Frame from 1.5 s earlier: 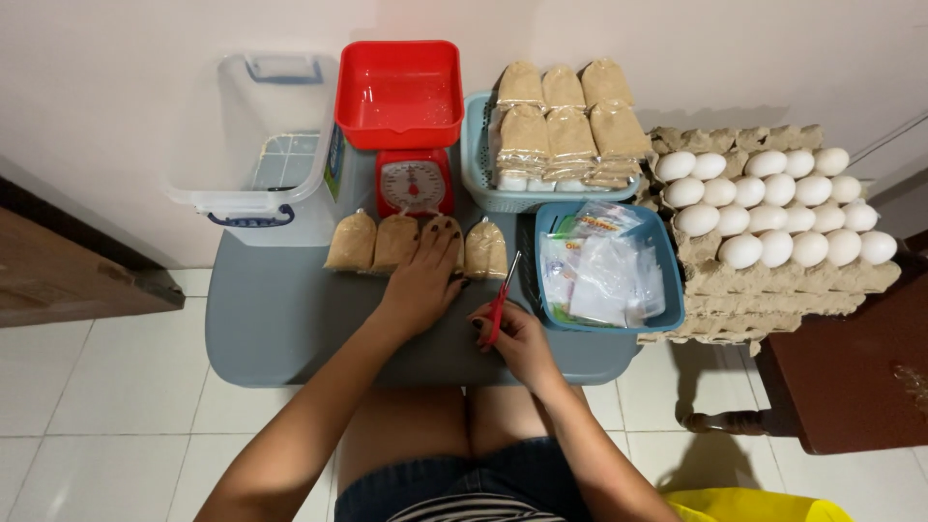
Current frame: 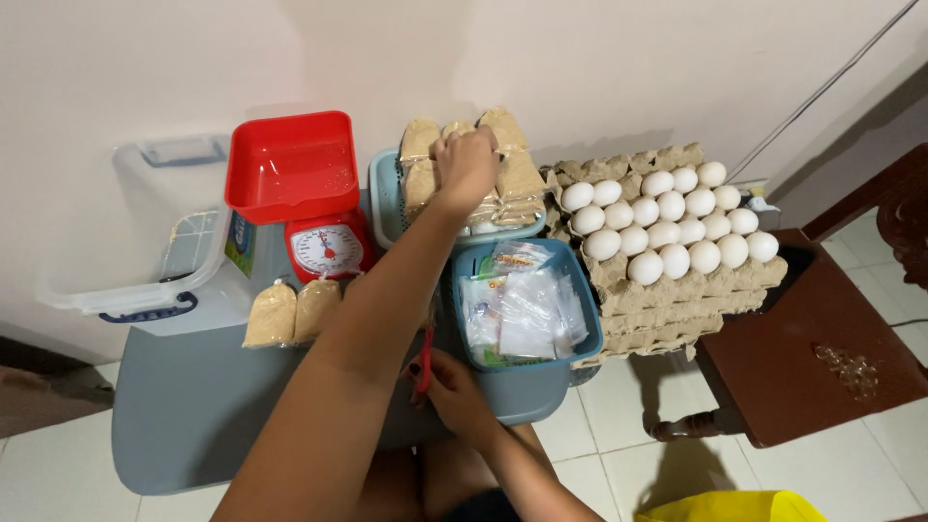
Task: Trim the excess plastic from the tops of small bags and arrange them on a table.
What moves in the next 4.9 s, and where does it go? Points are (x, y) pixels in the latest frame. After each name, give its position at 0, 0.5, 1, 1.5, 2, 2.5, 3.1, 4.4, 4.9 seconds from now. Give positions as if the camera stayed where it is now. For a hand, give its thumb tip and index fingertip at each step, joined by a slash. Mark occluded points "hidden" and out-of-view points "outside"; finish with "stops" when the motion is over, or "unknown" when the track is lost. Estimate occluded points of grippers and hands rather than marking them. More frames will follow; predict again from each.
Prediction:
red-handled scissors: (426, 358) (427, 363) (420, 361) (400, 372) (414, 366) (415, 364) (403, 380) stops
small bag of brown sugar: hidden hidden (384, 376) (373, 385) (349, 383) (350, 391) (340, 394) (328, 406) (327, 408)
left hand: (494, 153)/(497, 154) (441, 163)/(449, 169) (361, 351)/(354, 328) (360, 370)/(374, 347) (346, 355)/(357, 332) (356, 353)/(364, 334) (344, 357)/(354, 326) (353, 376)/(368, 348) (352, 376)/(368, 343)
right hand: (418, 365)/(411, 369) (414, 376)/(405, 369) (396, 387)/(402, 383) (376, 392)/(393, 399) (411, 387)/(399, 384) (409, 379)/(400, 383) (405, 400)/(390, 402) (412, 395)/(405, 404) (411, 395)/(408, 409)

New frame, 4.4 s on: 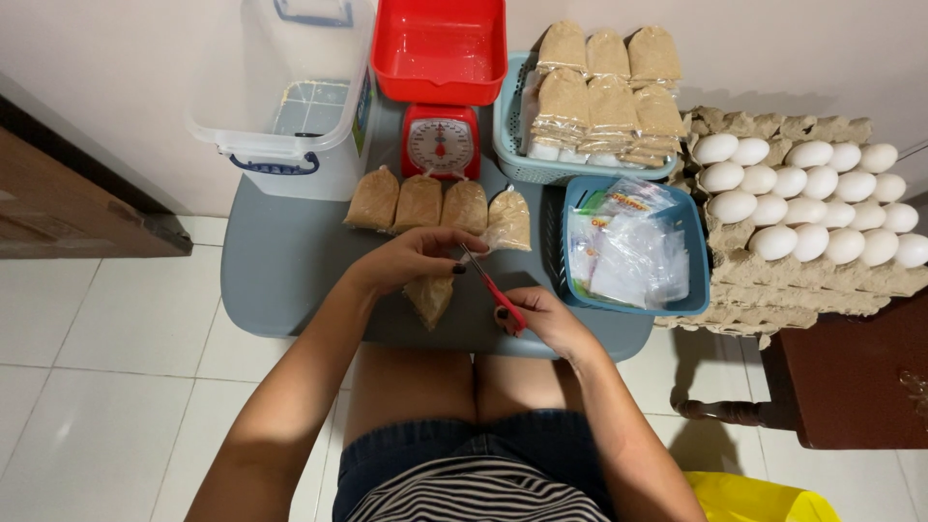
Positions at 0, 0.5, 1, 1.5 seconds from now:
small bag of brown sugar: (429, 294) (428, 296) (455, 294) (571, 279)
left hand: (465, 271)/(484, 248) (465, 270)/(484, 243) (488, 264)/(509, 227) (623, 260)/(645, 240)
right hand: (499, 306)/(491, 313) (499, 306)/(494, 318) (501, 289)/(489, 283) (493, 285)/(491, 277)

